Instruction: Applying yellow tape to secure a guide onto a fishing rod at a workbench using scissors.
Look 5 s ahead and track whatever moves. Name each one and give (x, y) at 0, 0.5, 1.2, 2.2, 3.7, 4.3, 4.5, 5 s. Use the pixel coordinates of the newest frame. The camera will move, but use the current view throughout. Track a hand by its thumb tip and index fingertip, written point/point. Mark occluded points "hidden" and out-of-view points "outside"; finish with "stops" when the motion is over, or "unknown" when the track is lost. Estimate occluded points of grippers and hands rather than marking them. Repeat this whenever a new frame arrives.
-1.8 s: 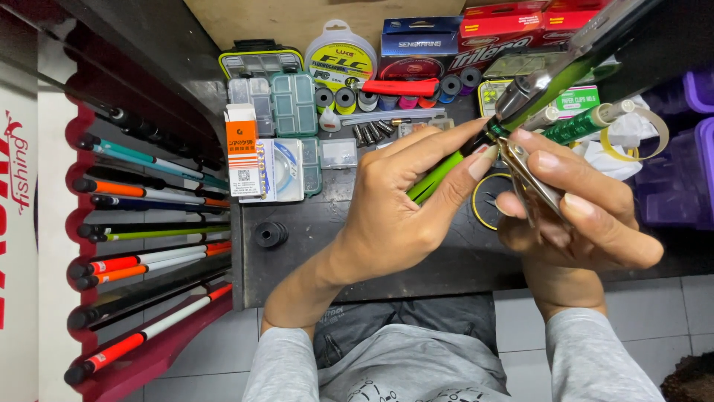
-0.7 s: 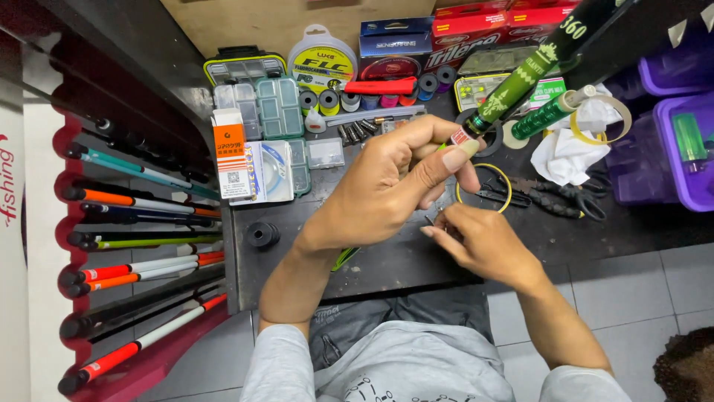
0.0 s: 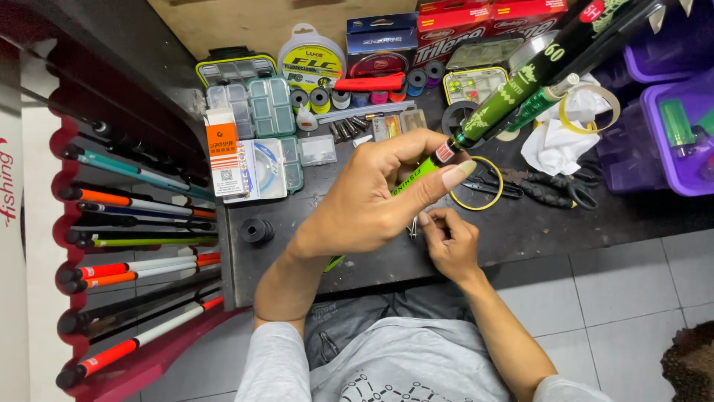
green and black telescopic fishing rod: (519, 87) (517, 109) (459, 159) (423, 243) (408, 294) (416, 295) stops
left hand: (460, 173)/(455, 174) (464, 195)/(443, 205) (383, 286)/(373, 300) (330, 377)/(350, 350) (423, 286)/(439, 280) (428, 289)/(439, 274) (432, 295)/(442, 277) (435, 296)/(445, 280)
right hand: (425, 217)/(428, 222) (440, 219)/(443, 243) (453, 216)/(449, 222) (447, 233)/(433, 228) (488, 251)/(461, 216) (470, 242)/(468, 237) (479, 237)/(478, 235) (463, 261)/(456, 246)

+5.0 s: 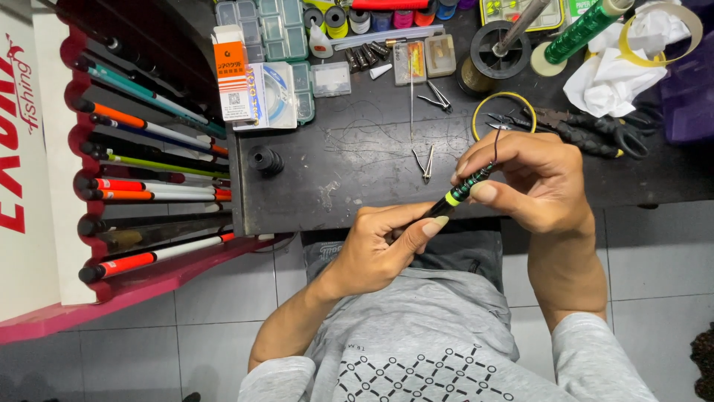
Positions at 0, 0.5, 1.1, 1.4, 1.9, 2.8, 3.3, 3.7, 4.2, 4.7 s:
green and black telescopic fishing rod: (417, 226) (415, 226) (410, 206) (430, 168) (388, 260) (515, 231) (561, 212) (511, 218) (497, 206) (496, 196)
crumpled white tissue: (614, 79) (614, 79) (614, 79) (614, 79) (614, 79) (614, 79) (614, 79) (614, 79) (614, 79) (583, 72)
left hand: (436, 223)/(451, 211) (435, 223)/(450, 205) (421, 210)/(434, 194) (433, 175)/(448, 166) (512, 164)/(517, 153) (318, 325)/(338, 254) (341, 281)/(317, 291) (344, 266)/(318, 284) (350, 260)/(330, 273) (352, 256)/(332, 268)
right hand: (472, 187)/(466, 173) (476, 186)/(465, 171) (492, 180)/(455, 151) (402, 253)/(395, 245) (404, 241)/(392, 266) (671, 183)/(588, 198) outside/(694, 126) outside/(696, 103) (654, 95)/(661, 80) (606, 79)/(615, 60)

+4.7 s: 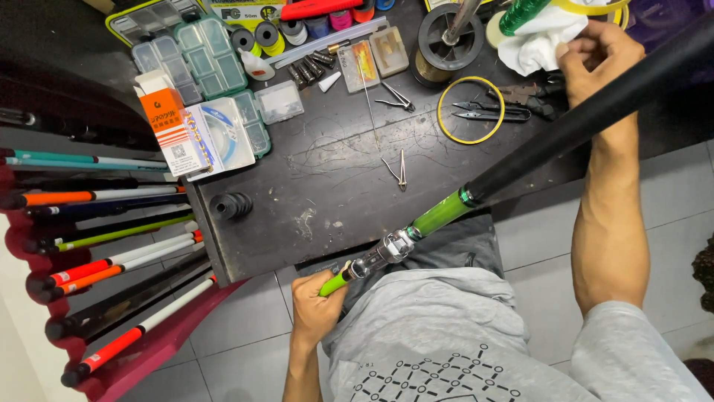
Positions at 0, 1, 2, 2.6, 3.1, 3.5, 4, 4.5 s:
green and black telescopic fishing rod: (474, 192) (450, 180) (410, 168) (390, 167) (418, 127) (424, 117) (401, 120) (401, 121)
thin yellow tape roll: (591, 6) hidden (628, 37) (654, 64) (547, 122) (476, 171) (428, 225) (404, 228)
crumpled white tissue: (540, 42) (566, 41) stops
left hand: (341, 283)/(323, 303) (346, 275)/(325, 299) (341, 277)/(322, 304) (343, 273)/(321, 306) (355, 271)/(336, 304) (366, 259)/(336, 296) (383, 247)/(368, 237) (379, 240)/(377, 255)
right hand: (565, 46)/(571, 23) (619, 45)/(630, 43) (654, 39)/(657, 37) (713, 98)/(669, 97) (585, 119)/(577, 106) (523, 158)/(519, 149) (469, 195)/(458, 181) (426, 197)/(425, 176)

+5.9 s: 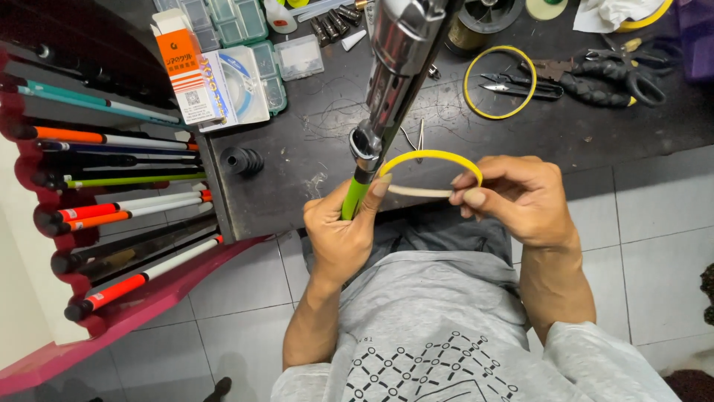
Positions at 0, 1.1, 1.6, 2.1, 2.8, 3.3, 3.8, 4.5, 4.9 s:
green and black telescopic fishing rod: (399, 67) (452, 80) (429, 72) (460, 83) (384, 86) (315, 90) (378, 80) (390, 82) (413, 76)
thin yellow tape roll: (430, 174) (427, 156) (439, 167) (465, 149) (425, 148) (422, 159) (430, 145) (412, 149) (422, 162)
left hand: (384, 180)/(382, 209) (422, 188)/(422, 190) (419, 170)/(422, 158) (425, 207)/(436, 186) (417, 197)/(428, 184) (398, 176)/(404, 139) (432, 196)/(432, 160) (415, 197)/(419, 192) (414, 198)/(421, 181)
right hand: (464, 195)/(460, 186) (421, 192)/(425, 190) (453, 210)/(441, 201) (568, 64)/(458, 80) (488, 110)/(400, 136) (529, 196)/(433, 213) (441, 204)/(427, 197) (453, 171)/(450, 143) (441, 165)/(439, 153)

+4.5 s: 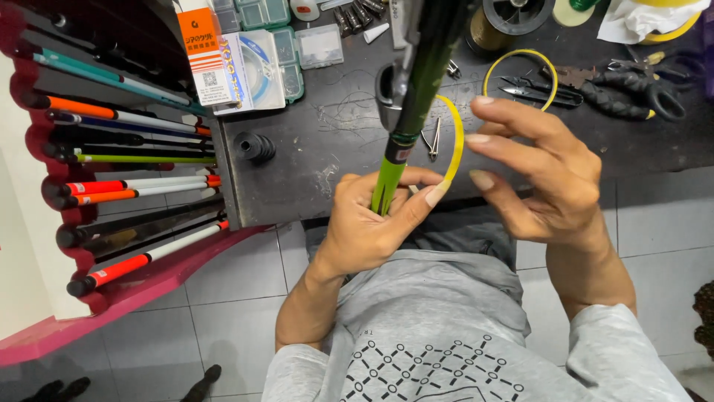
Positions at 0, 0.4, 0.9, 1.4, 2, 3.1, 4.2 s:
green and black telescopic fishing rod: (422, 73) (445, 68) (447, 70) (514, 85) (507, 74) (456, 63) (469, 66)
thin yellow tape roll: (437, 143) (445, 157) (434, 146) (409, 144) (411, 143) (421, 137) (500, 111)
left hand: (437, 192)/(440, 187) (435, 193)/(443, 177) (437, 188)/(446, 172) (435, 188)/(445, 172) (437, 186)/(447, 167) (429, 186)/(438, 173) (416, 189)/(420, 180)
right hand: (478, 168)/(478, 139) (465, 161)/(464, 149) (464, 161)/(462, 153) (459, 163)/(466, 158) (462, 158)/(471, 154) (469, 155)/(481, 139) (560, 124)/(530, 127)

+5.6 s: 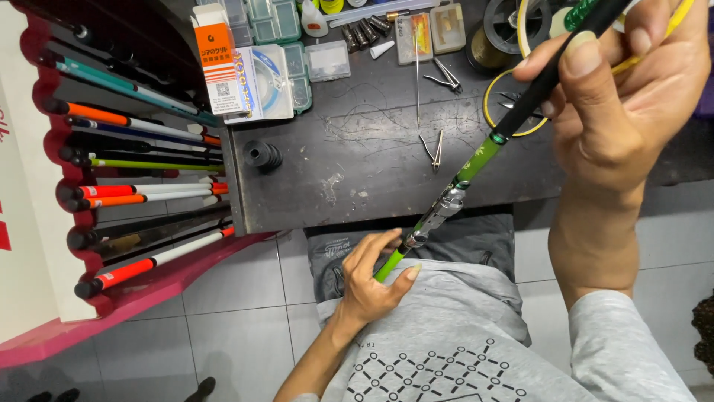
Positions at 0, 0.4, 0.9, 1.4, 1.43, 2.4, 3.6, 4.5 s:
green and black telescopic fishing rod: (502, 134) (490, 148) (440, 126) (431, 120) (431, 120) (434, 122) (432, 123) (421, 120)
thin yellow tape roll: (608, 33) (596, 39) (514, 90) (481, 151) (480, 151) (472, 144) (469, 141) (517, 141)
left hand: (416, 266)/(398, 231) (483, 221)/(438, 151) (433, 184)/(399, 148) (419, 173)/(396, 145) (418, 173)/(396, 145) (416, 173)/(421, 149) (419, 164)/(420, 143) (414, 187)/(398, 143)
right hand: (580, 37)/(636, 49) (561, 60)/(621, 59) (551, 106)/(516, 93) (491, 158)/(488, 165) (488, 159)/(486, 166) (462, 151)/(465, 163) (459, 144)/(460, 156) (529, 168)/(531, 171)

